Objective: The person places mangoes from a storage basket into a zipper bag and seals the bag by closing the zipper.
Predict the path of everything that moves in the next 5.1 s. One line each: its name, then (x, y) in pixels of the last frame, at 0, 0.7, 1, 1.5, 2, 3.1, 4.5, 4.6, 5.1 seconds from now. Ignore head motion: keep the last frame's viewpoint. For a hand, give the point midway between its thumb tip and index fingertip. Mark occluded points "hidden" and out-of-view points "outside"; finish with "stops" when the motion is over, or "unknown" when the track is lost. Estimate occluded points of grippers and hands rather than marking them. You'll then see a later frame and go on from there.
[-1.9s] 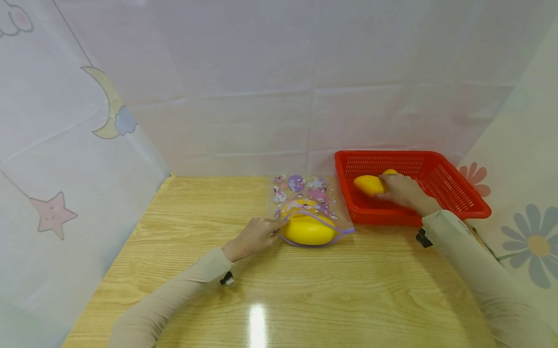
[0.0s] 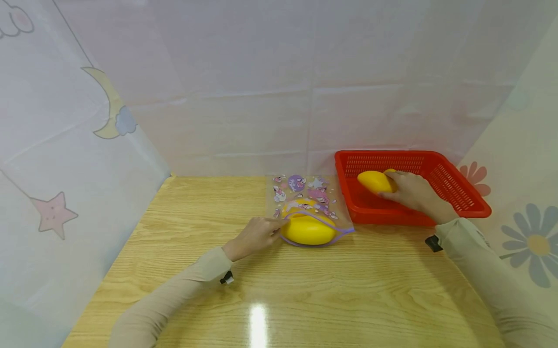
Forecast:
yellow mango: (377, 183) (378, 180) (379, 179) (377, 179) (372, 180) (362, 186) (344, 199) (342, 200) (335, 209)
right hand: (389, 184) (392, 182) (393, 181) (390, 181) (387, 182) (374, 188) (357, 203) (356, 205) (349, 214)

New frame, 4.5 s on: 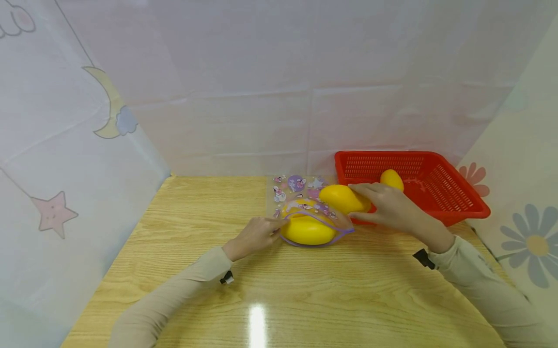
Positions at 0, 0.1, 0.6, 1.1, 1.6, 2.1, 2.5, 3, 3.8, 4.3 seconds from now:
yellow mango: (344, 199) (342, 200) (335, 209) (330, 214) (324, 224) (321, 231) (318, 237) (316, 243) (315, 240) (312, 237)
right hand: (357, 203) (356, 205) (349, 214) (343, 220) (338, 228) (333, 234) (330, 238) (328, 246) (325, 242) (324, 238)

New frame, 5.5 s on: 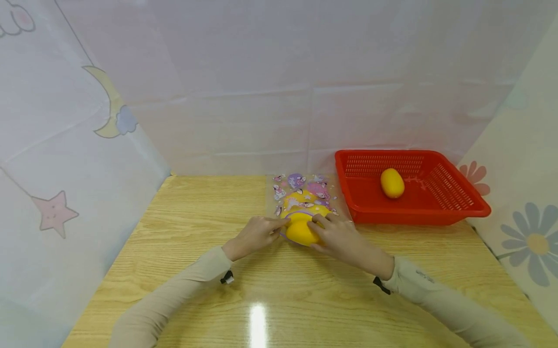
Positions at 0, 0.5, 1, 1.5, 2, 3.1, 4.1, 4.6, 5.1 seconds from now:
right hand: (316, 237) (314, 237) (315, 239) (319, 231) (319, 232) (328, 228) (339, 213) (346, 204) (353, 197)

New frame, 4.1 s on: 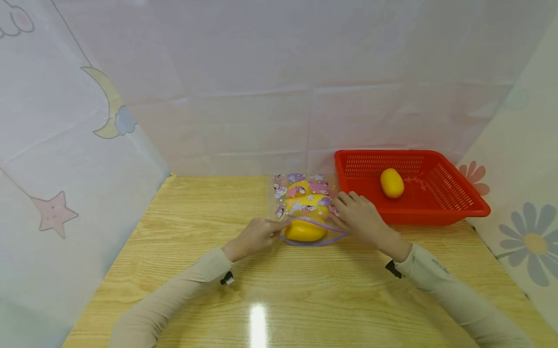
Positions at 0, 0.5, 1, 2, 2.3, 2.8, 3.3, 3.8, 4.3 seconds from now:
right hand: (339, 213) (346, 204) (353, 198) (370, 187) (375, 186) (383, 184) (390, 183) (395, 182) (397, 183)

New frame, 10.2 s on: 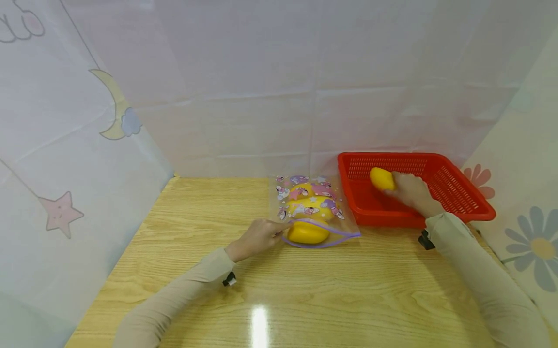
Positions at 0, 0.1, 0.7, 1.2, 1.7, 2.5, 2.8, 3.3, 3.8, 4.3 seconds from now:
yellow mango: (384, 181) (384, 181) (383, 180) (384, 180) (382, 180) (379, 180) (376, 180) (371, 183) (365, 187) (360, 192)
right hand: (395, 186) (395, 186) (394, 184) (396, 183) (394, 183) (391, 182) (389, 182) (384, 185) (378, 188) (371, 194)

